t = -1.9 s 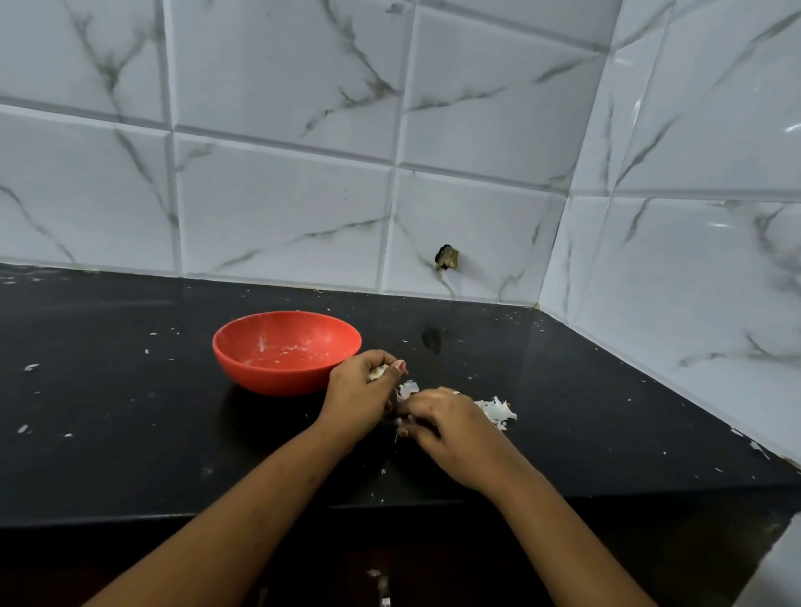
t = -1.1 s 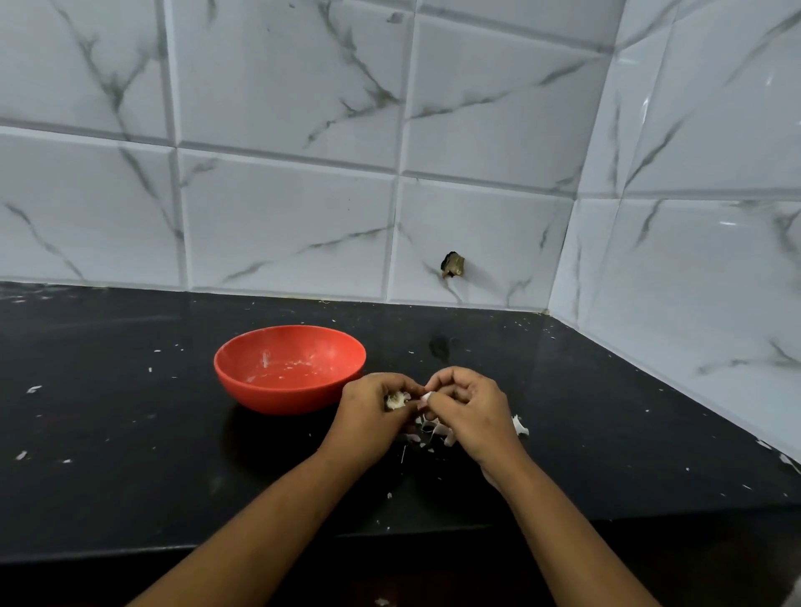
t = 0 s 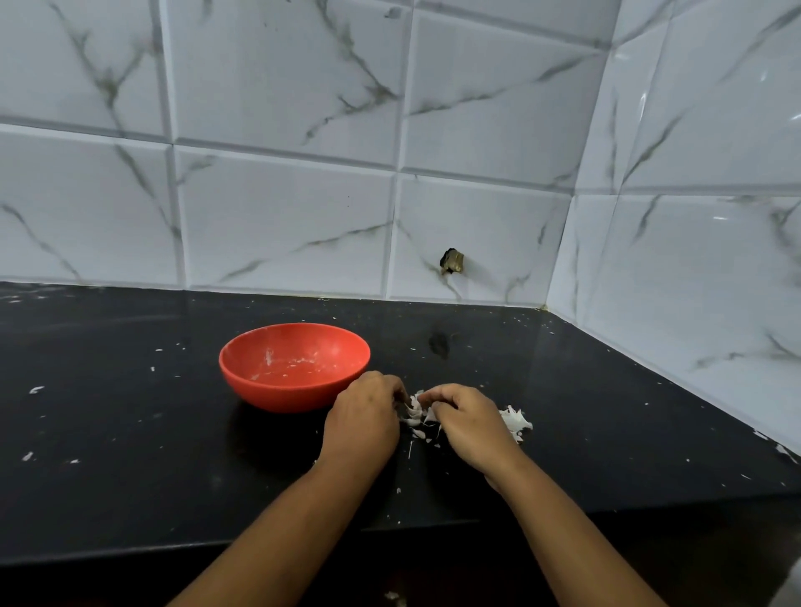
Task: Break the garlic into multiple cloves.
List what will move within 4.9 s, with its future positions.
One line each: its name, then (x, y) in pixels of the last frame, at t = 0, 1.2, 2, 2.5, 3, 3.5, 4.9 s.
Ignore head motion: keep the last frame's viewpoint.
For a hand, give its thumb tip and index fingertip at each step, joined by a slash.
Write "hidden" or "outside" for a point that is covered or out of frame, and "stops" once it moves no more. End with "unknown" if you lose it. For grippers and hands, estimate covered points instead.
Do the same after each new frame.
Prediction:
garlic bulb: hidden (396, 399) (397, 372) (409, 375) (421, 378) (422, 380) (421, 387)
left hand: (387, 394)/(407, 390) (408, 394)/(403, 385) (419, 357)/(410, 319) (422, 357)/(415, 360) (432, 375)/(433, 393) (426, 377)/(425, 403) (405, 378)/(410, 382)
right hand: (440, 399)/(414, 394) (422, 444)/(426, 391) (404, 381)/(387, 369) (403, 386)/(385, 373) (432, 371)/(413, 368) (437, 374)/(413, 375) (411, 392)/(415, 376)

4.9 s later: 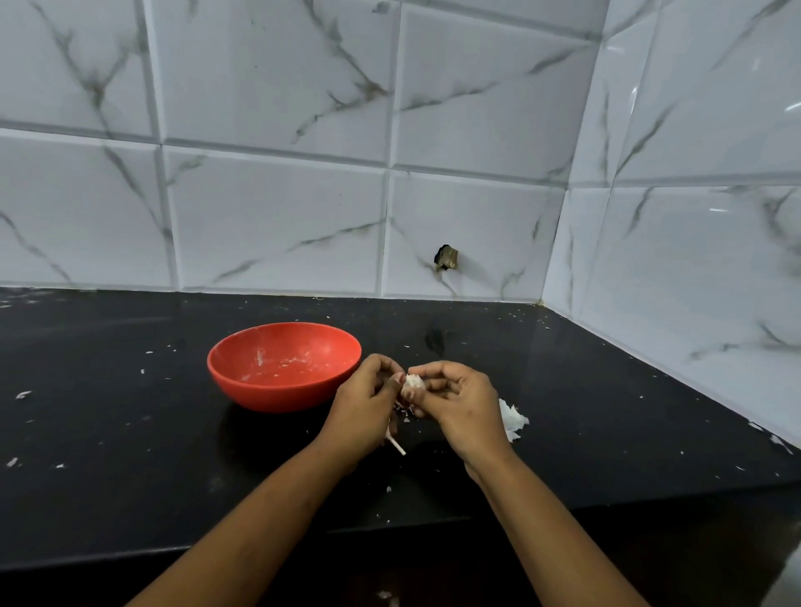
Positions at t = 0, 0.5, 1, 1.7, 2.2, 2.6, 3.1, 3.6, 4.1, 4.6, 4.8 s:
garlic bulb: (412, 384) (411, 384) (396, 368) (396, 361) (403, 371) (408, 372) (412, 375) (404, 383) (395, 391) (386, 400) (390, 393)
left hand: (396, 376)/(401, 379) (407, 372)/(414, 386) (393, 374)/(400, 378) (387, 366)/(396, 374) (391, 374)/(399, 383) (396, 375)/(402, 386) (409, 374)/(413, 384) (399, 370)/(402, 389) (396, 391)/(398, 396) (361, 329)/(393, 340) (374, 335)/(396, 337)
right hand: (401, 389)/(406, 373) (410, 382)/(414, 384) (466, 387)/(452, 385) (443, 421)/(429, 417) (432, 390)/(419, 385) (487, 392)/(472, 390) (411, 374)/(405, 361) (415, 379)/(398, 371) (429, 388)/(408, 367) (381, 413)/(377, 387) (386, 403)/(390, 387)

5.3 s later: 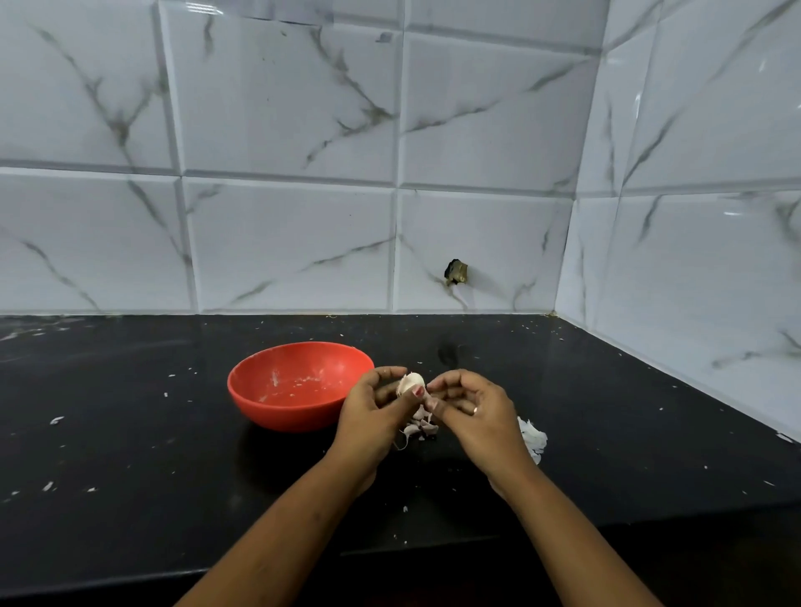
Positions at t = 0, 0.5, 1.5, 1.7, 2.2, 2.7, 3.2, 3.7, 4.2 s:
garlic bulb: (411, 386) (427, 398) (404, 404) (403, 407) (408, 401) (414, 395) (420, 390) (423, 399) (409, 387)
left hand: (421, 391)/(412, 374) (436, 403)/(435, 387) (429, 395)/(429, 397) (427, 400)/(427, 401) (414, 413)/(419, 411) (406, 407)/(411, 401) (419, 393)/(415, 353) (438, 406)/(433, 371) (409, 382)/(423, 377)
right hand: (426, 398)/(427, 390) (436, 389)/(423, 395) (430, 398)/(423, 380) (435, 404)/(419, 390) (426, 409)/(417, 405) (426, 416)/(409, 400) (417, 399)/(412, 383) (439, 392)/(427, 402) (436, 401)/(416, 397)

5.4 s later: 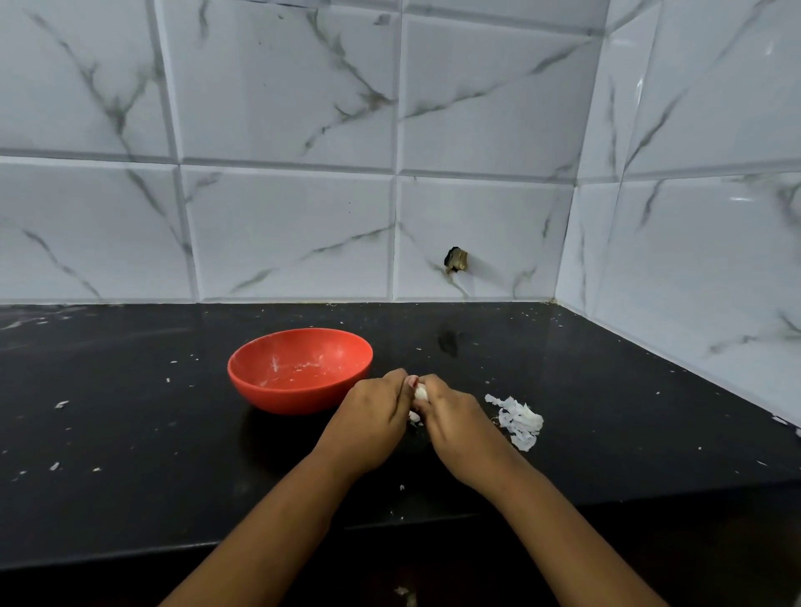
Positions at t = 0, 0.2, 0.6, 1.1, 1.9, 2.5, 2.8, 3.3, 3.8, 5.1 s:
garlic bulb: (419, 393) (418, 395) (419, 397) (415, 396) (437, 368) (434, 374) (441, 382) (443, 385) (444, 384) (421, 387)
left hand: (415, 373)/(405, 403) (414, 379)/(404, 408) (413, 372)/(409, 414) (407, 369)/(410, 408) (438, 380)/(434, 369) (414, 393)/(435, 374) (421, 401)/(430, 390) (425, 402)/(437, 393) (420, 399)/(442, 395) (401, 388)/(410, 377)
right hand: (412, 393)/(410, 393) (412, 396)/(409, 399) (408, 392)/(418, 409) (409, 402)/(409, 400) (436, 369)/(426, 359) (430, 377)/(418, 366) (434, 385)/(422, 385) (438, 390)/(425, 386) (437, 389)/(433, 389) (433, 388)/(427, 383)

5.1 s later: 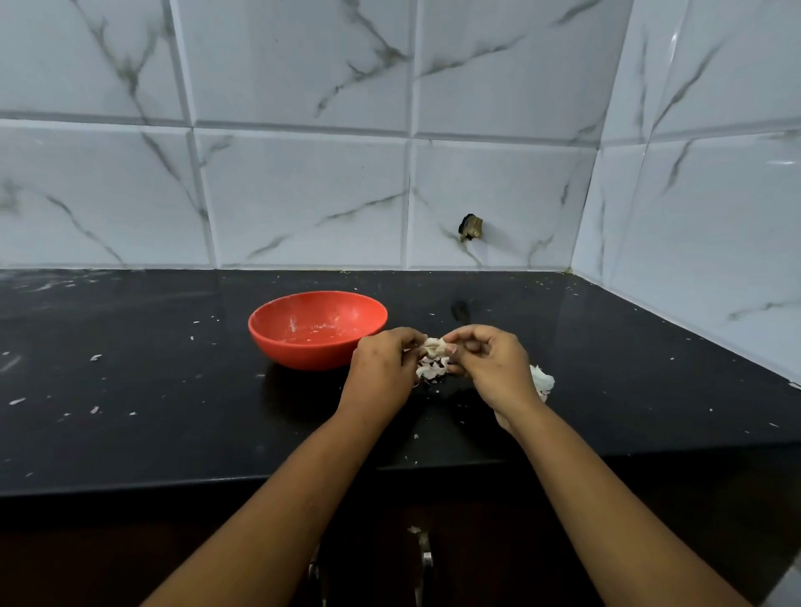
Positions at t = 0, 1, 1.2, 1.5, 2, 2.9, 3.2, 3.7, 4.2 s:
left hand: (415, 348)/(424, 337) (436, 347)/(431, 323) (435, 346)/(440, 332) (432, 350)/(435, 338) (422, 346)/(423, 330) (442, 361)/(435, 340) (431, 358)/(422, 355) (438, 353)/(447, 353) (429, 355)/(443, 357)
right hand: (447, 348)/(441, 342) (438, 326)/(426, 335) (442, 325)/(427, 332) (449, 331)/(429, 337) (435, 332)/(420, 338) (445, 333)/(425, 336) (437, 339)/(416, 327) (433, 340)/(422, 329) (451, 337)/(433, 330)

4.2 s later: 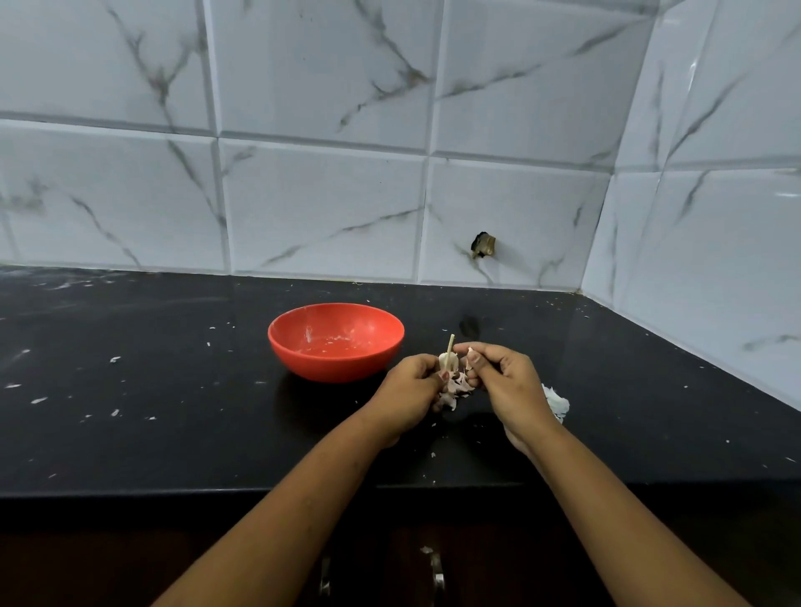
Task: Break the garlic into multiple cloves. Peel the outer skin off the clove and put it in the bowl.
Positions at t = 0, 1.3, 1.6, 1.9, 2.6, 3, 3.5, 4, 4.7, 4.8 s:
garlic bulb: (448, 362) (449, 367) (448, 364) (447, 363) (445, 365) (423, 363) (415, 358) (428, 364) hidden hidden
left hand: (445, 373)/(460, 376) (446, 364)/(451, 386) (445, 358)/(451, 380) (444, 358)/(447, 381) (438, 363)/(432, 384) (419, 362)/(430, 367) (419, 351)/(426, 360) (434, 361)/(440, 358) (519, 360)/(518, 370) (491, 353)/(492, 361)
right hand: (468, 356)/(450, 347) (452, 365)/(438, 365) (450, 362)/(441, 366) (447, 359)/(441, 372) (451, 367)/(442, 378) (451, 357)/(449, 377) (443, 360)/(443, 366) (483, 351)/(485, 356) (547, 383)/(536, 359) (512, 410)/(501, 378)

